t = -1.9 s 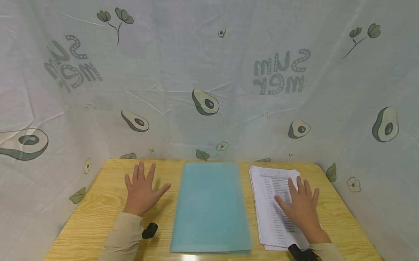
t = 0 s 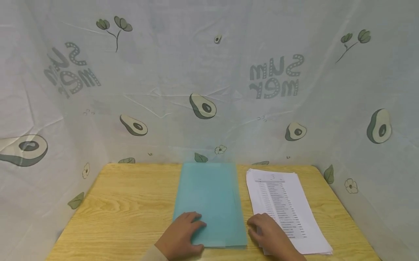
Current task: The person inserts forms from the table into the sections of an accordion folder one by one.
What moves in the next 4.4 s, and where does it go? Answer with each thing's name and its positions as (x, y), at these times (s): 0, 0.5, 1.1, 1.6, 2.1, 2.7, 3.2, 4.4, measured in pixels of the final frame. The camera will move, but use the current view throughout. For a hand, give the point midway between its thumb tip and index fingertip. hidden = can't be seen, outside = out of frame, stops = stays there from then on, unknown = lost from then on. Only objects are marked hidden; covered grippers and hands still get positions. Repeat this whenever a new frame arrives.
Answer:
left hand: (209, 235) (238, 234) (246, 233) (243, 227) (244, 221) (243, 220) (241, 215) (233, 204)
right hand: (251, 228) (249, 232) (249, 235) stops

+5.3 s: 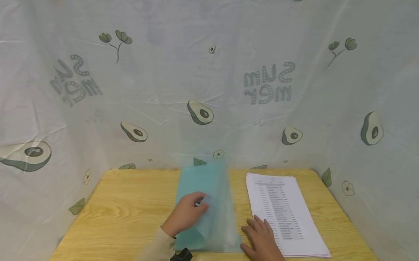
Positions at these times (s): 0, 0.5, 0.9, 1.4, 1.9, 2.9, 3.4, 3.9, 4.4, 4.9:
translucent blue accordion folder: (206, 207) (195, 208) (194, 209) (202, 207) (202, 207) (202, 207) (200, 206) stops
left hand: (214, 200) (190, 194) (196, 201) (206, 192) (213, 190) (204, 199) (192, 193) (189, 199) (193, 199) (193, 195)
right hand: (244, 239) (242, 241) (240, 240) (232, 236) (234, 234) (234, 234) (233, 236) (233, 236) (233, 237) (269, 211)

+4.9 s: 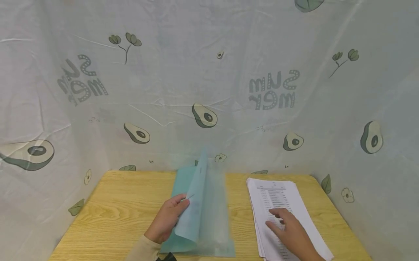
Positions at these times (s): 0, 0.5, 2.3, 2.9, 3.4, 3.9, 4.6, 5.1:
white printed form: (284, 218) (284, 218) (283, 215) (285, 216) (286, 221) (284, 216) (281, 209) (282, 202)
right hand: (271, 216) (304, 210) (313, 220) stops

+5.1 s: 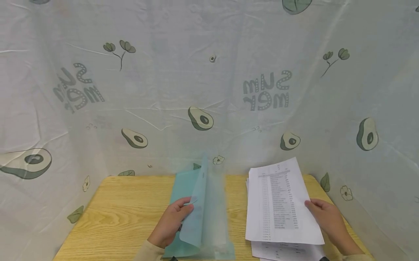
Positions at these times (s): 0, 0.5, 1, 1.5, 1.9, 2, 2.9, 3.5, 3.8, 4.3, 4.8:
white printed form: (280, 202) (278, 199) (272, 195) (265, 193) (257, 192) (255, 192) (234, 196) (235, 196) (231, 198) (231, 202) (224, 203)
right hand: (311, 200) (309, 197) (302, 192) (294, 189) (285, 188) (283, 188) (261, 188) (261, 189) (257, 190) (255, 193) (246, 193)

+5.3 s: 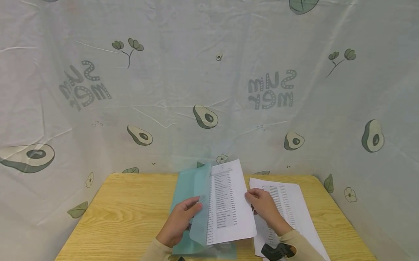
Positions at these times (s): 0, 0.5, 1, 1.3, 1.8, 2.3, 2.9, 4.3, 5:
right hand: (249, 194) (251, 196) (244, 195) (240, 196) (235, 201) (231, 202) (229, 199) (229, 198) (243, 196)

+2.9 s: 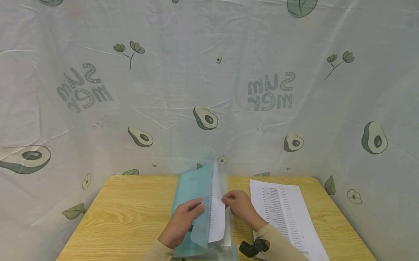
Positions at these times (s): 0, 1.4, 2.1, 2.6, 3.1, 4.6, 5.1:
right hand: (226, 200) (226, 199) (240, 198) (276, 202) (299, 209) (311, 219) (310, 219)

